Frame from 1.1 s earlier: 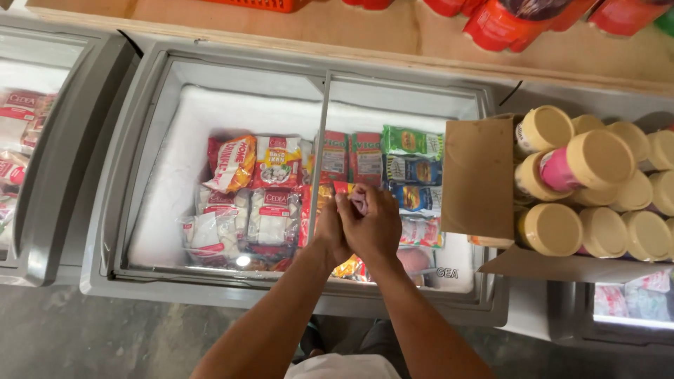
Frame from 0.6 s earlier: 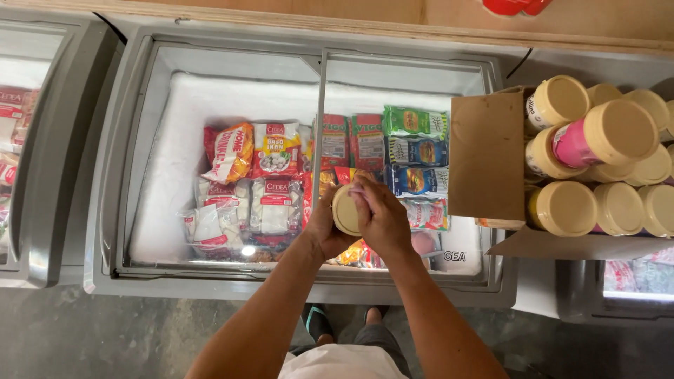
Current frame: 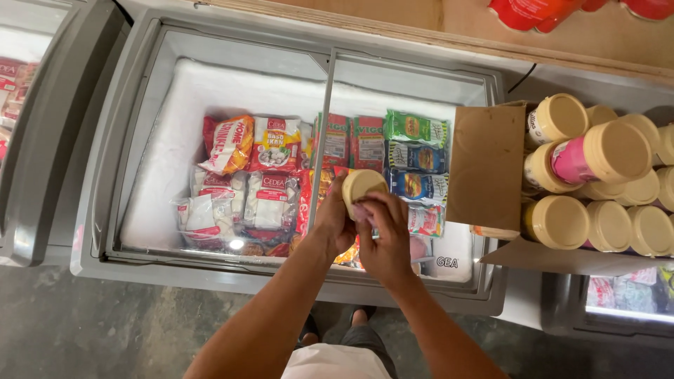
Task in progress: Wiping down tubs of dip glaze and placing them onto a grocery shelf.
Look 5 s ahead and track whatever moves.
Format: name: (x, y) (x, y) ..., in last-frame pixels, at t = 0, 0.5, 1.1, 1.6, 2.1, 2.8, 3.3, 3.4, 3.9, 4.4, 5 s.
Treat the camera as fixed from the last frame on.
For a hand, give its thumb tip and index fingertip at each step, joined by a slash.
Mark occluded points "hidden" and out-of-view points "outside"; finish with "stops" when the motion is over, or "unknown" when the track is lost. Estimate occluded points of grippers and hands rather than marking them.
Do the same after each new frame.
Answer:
pink glaze tub with cream lid: (362, 193) (361, 192) (369, 196) (368, 194) (370, 192) (367, 190) (373, 199) (370, 197) (370, 196) (370, 198) (385, 214)
small pink wiping cloth: (360, 212) (383, 195) (397, 200) (390, 203) (382, 205) (400, 188) (413, 175) (391, 188) (391, 194) (403, 212) (397, 187)
left hand: (344, 172)/(370, 180) (330, 161)/(369, 169) (347, 168)/(365, 174) (348, 164)/(378, 173) (346, 157)/(372, 165) (345, 158)/(373, 165) (349, 170)/(377, 179) (351, 168)/(380, 178) (353, 163)/(376, 169) (352, 163)/(380, 178) (382, 184)/(384, 204)
right hand: (369, 209)/(370, 197) (381, 195)/(386, 183) (389, 192)/(393, 182) (384, 189)/(386, 172) (388, 225)/(366, 212) (380, 211)/(382, 203) (415, 176)/(418, 163) (384, 190)/(388, 184) (393, 206)/(387, 198) (398, 213)/(398, 210) (406, 181)/(394, 179)

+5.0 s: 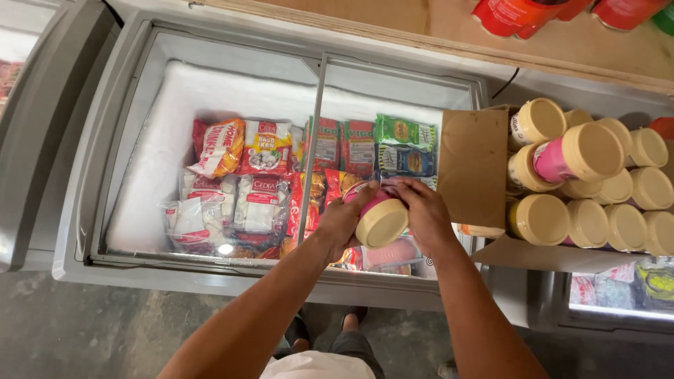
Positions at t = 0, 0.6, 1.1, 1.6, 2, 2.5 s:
pink glaze tub with cream lid: (378, 216) (381, 216) (381, 214) (364, 184) (366, 188) (390, 147)
small pink wiping cloth: (390, 189) hidden hidden hidden hidden (410, 191)
left hand: (376, 185)/(376, 206) (369, 183)/(396, 206) (349, 174)/(365, 161) (379, 170)/(352, 163) (354, 153)/(348, 162) (359, 80)/(395, 115)
right hand: (399, 183)/(387, 181) (421, 180)/(380, 179) (408, 181)/(393, 185) (387, 206)/(395, 187) (381, 203)/(387, 186) (370, 182)/(388, 150)

